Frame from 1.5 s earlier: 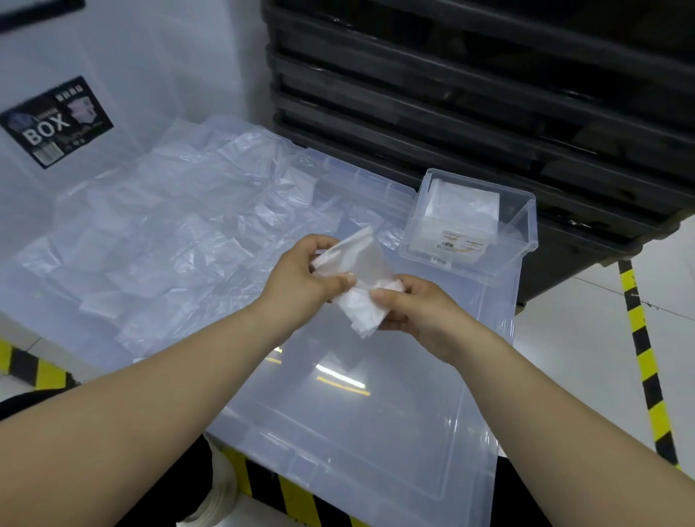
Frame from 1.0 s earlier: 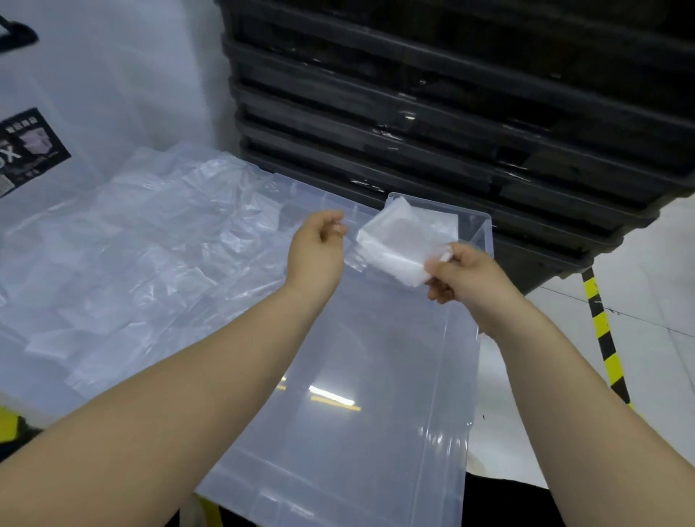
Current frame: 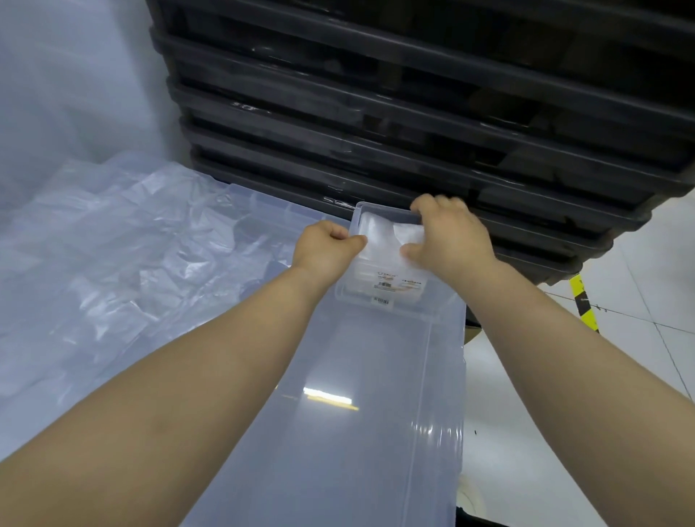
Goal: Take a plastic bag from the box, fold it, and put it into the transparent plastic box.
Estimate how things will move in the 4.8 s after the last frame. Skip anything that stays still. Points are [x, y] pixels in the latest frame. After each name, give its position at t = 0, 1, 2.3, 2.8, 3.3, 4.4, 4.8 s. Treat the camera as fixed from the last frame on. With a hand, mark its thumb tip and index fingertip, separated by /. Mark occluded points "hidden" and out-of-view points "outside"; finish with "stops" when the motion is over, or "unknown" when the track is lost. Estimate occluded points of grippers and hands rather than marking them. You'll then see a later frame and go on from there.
thin translucent plastic bag: [389, 241] [382, 264] hidden hidden hidden hidden hidden
thin translucent plastic bag: hidden hidden [193, 355] [179, 354] [266, 366] [265, 405] [264, 413]
left hand: [364, 235]/[354, 240] [363, 222]/[359, 240] [151, 424]/[155, 419] [151, 416]/[155, 337] [180, 414]/[194, 397] [228, 482]/[237, 476] [195, 429]/[189, 451]
right hand: [406, 239]/[412, 204] [361, 247]/[361, 245] [214, 384]/[242, 327] [237, 361]/[229, 356] [384, 454]/[355, 483] [303, 434]/[315, 464] [336, 409]/[338, 425]

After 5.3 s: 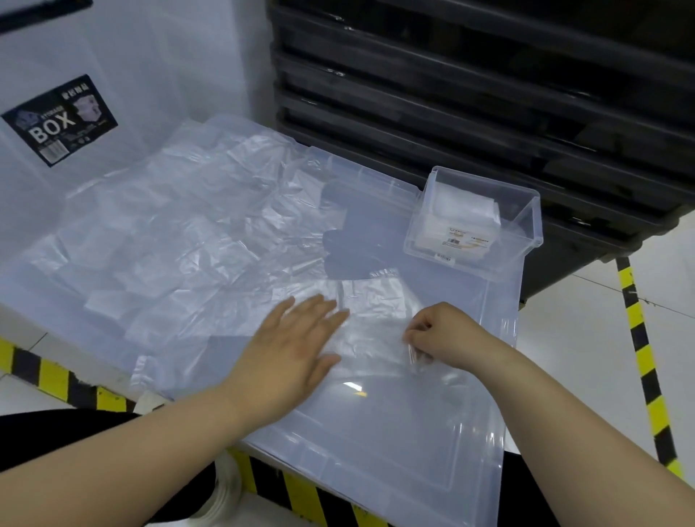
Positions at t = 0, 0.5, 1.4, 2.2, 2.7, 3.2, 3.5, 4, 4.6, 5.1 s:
thin translucent plastic bag: [364, 326] [368, 335] [377, 335] [374, 329] [373, 327] [372, 321] [375, 326] [387, 326] [388, 314] [362, 311]
left hand: [342, 336]/[336, 310] [341, 359]/[335, 331] [342, 361]/[333, 333] [353, 382]/[336, 353] [316, 385]/[331, 363] [305, 310]/[295, 331] [299, 290]/[292, 267] [352, 329]/[330, 322] [348, 314]/[326, 307] [350, 316]/[327, 291]
right hand: [407, 335]/[409, 348] [421, 294]/[420, 300] [439, 296]/[441, 291] [365, 391]/[356, 329] [398, 361]/[371, 337] [453, 332]/[446, 338] [451, 325]/[450, 333] [468, 344]/[466, 331] [483, 289]/[485, 290] [367, 317]/[372, 288]

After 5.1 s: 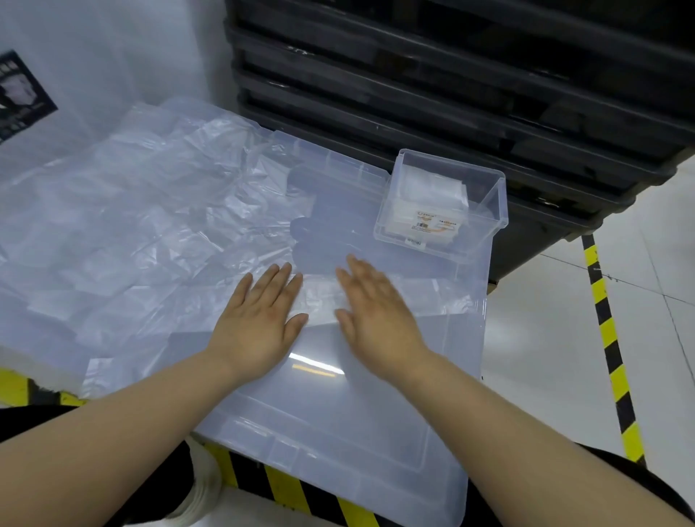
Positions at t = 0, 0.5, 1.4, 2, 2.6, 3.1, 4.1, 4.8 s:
thin translucent plastic bag: [331, 299] [342, 299] [345, 321] [334, 324] [334, 305] [336, 288] [340, 286] [339, 282]
left hand: [317, 305]/[297, 280] [284, 324]/[285, 257] [283, 289]/[272, 245] [310, 360]/[321, 348] [308, 360]/[318, 344] [323, 342]/[305, 352] [328, 361]/[330, 347] [327, 357]/[321, 334]
right hand: [336, 305]/[341, 275] [379, 292]/[387, 271] [326, 307]/[343, 306] [352, 285]/[362, 256] [342, 370]/[341, 382] [348, 316]/[352, 329] [347, 302]/[352, 304] [346, 343]/[346, 310]

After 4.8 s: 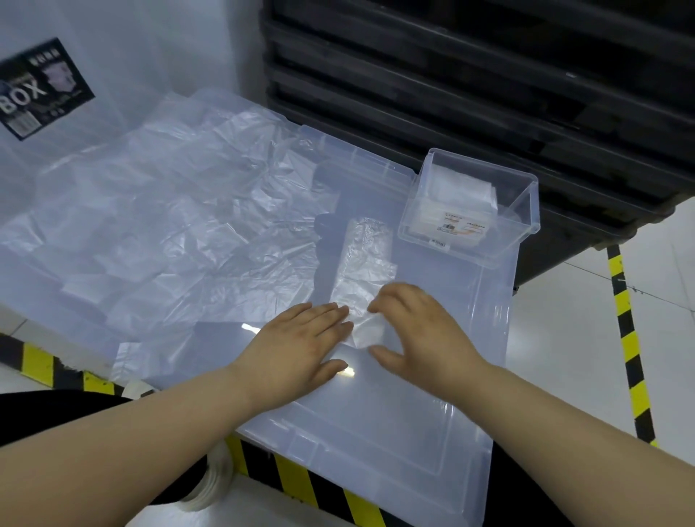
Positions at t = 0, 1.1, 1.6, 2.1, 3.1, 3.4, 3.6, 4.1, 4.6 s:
thin translucent plastic bag: [363, 280] [359, 296] [333, 297] [334, 304] [340, 310] [342, 310] [351, 288] [366, 252] [520, 183]
left hand: [348, 355]/[342, 331] [339, 306]/[325, 330] [322, 305]/[309, 273] [329, 302]/[313, 307] [337, 301]/[331, 260] [337, 301]/[326, 294] [354, 280]/[339, 279] [361, 242]/[332, 194] [447, 206]/[446, 163]
right hand: [368, 342]/[369, 309] [365, 316]/[368, 304] [348, 286]/[357, 304] [339, 289]/[350, 278] [365, 301]/[364, 303] [365, 300]/[363, 301] [370, 292]/[374, 299] [378, 257]/[376, 251] [549, 176]/[540, 176]

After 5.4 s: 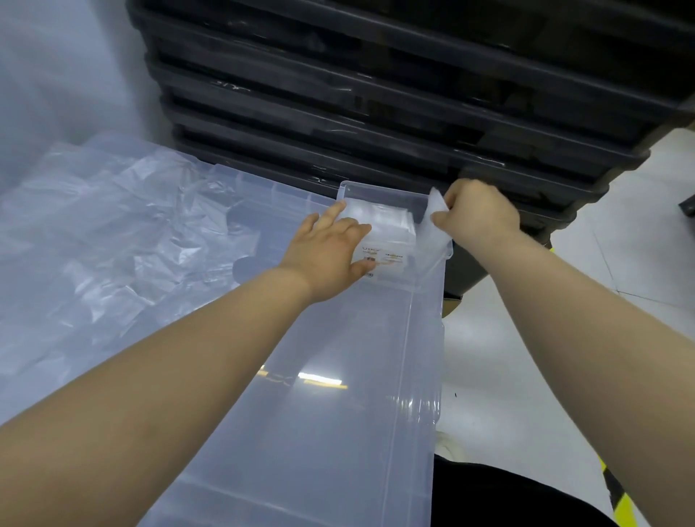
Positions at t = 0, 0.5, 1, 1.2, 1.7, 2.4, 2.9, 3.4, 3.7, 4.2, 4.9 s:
thin translucent plastic bag: hidden hidden [125, 351] [125, 351] [91, 362] [211, 405] [237, 373] [222, 348] [231, 338] [251, 347] [256, 344]
left hand: [376, 253]/[371, 214] [366, 268]/[368, 220] [179, 345]/[190, 299] [129, 353]/[105, 289] [100, 361]/[98, 372] [133, 503]/[210, 365] [195, 431]/[169, 432] [218, 446]/[215, 409] [191, 357]/[200, 356] [176, 384]/[163, 401] [181, 341]/[169, 359]
right hand: [440, 209]/[446, 207] [444, 194]/[464, 192] [235, 347]/[249, 302] [240, 368]/[248, 300] [255, 341]/[263, 300] [314, 354]/[297, 348] [240, 453]/[258, 412] [290, 385]/[279, 387] [297, 347]/[288, 351] [386, 359]/[381, 360] [362, 338]/[364, 352]

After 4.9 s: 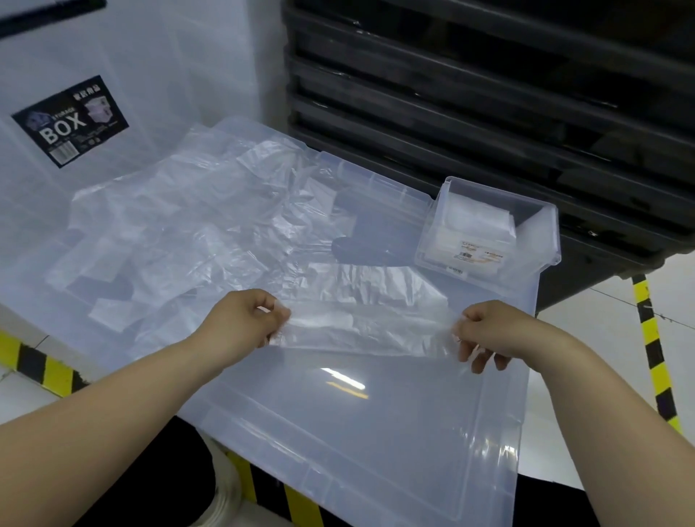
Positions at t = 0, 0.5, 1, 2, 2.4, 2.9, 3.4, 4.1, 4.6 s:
thin translucent plastic bag: [367, 313] [375, 304] [385, 315] [385, 346] [387, 344] [384, 337] [386, 344] [378, 332] [361, 331]
left hand: [291, 302]/[283, 316] [359, 333]/[343, 327] [329, 364]/[341, 355] [321, 400]/[338, 381] [308, 413]/[340, 380] [304, 416]/[340, 381] [329, 381]/[345, 368] [308, 333]/[313, 347] [285, 315]/[283, 332]
right hand: [451, 330]/[454, 343] [448, 323]/[464, 350] [470, 295]/[475, 302] [453, 307]/[454, 300] [426, 317]/[448, 318] [429, 300]/[419, 287] [437, 312]/[439, 276] [407, 343]/[396, 347] [439, 319]/[436, 315]

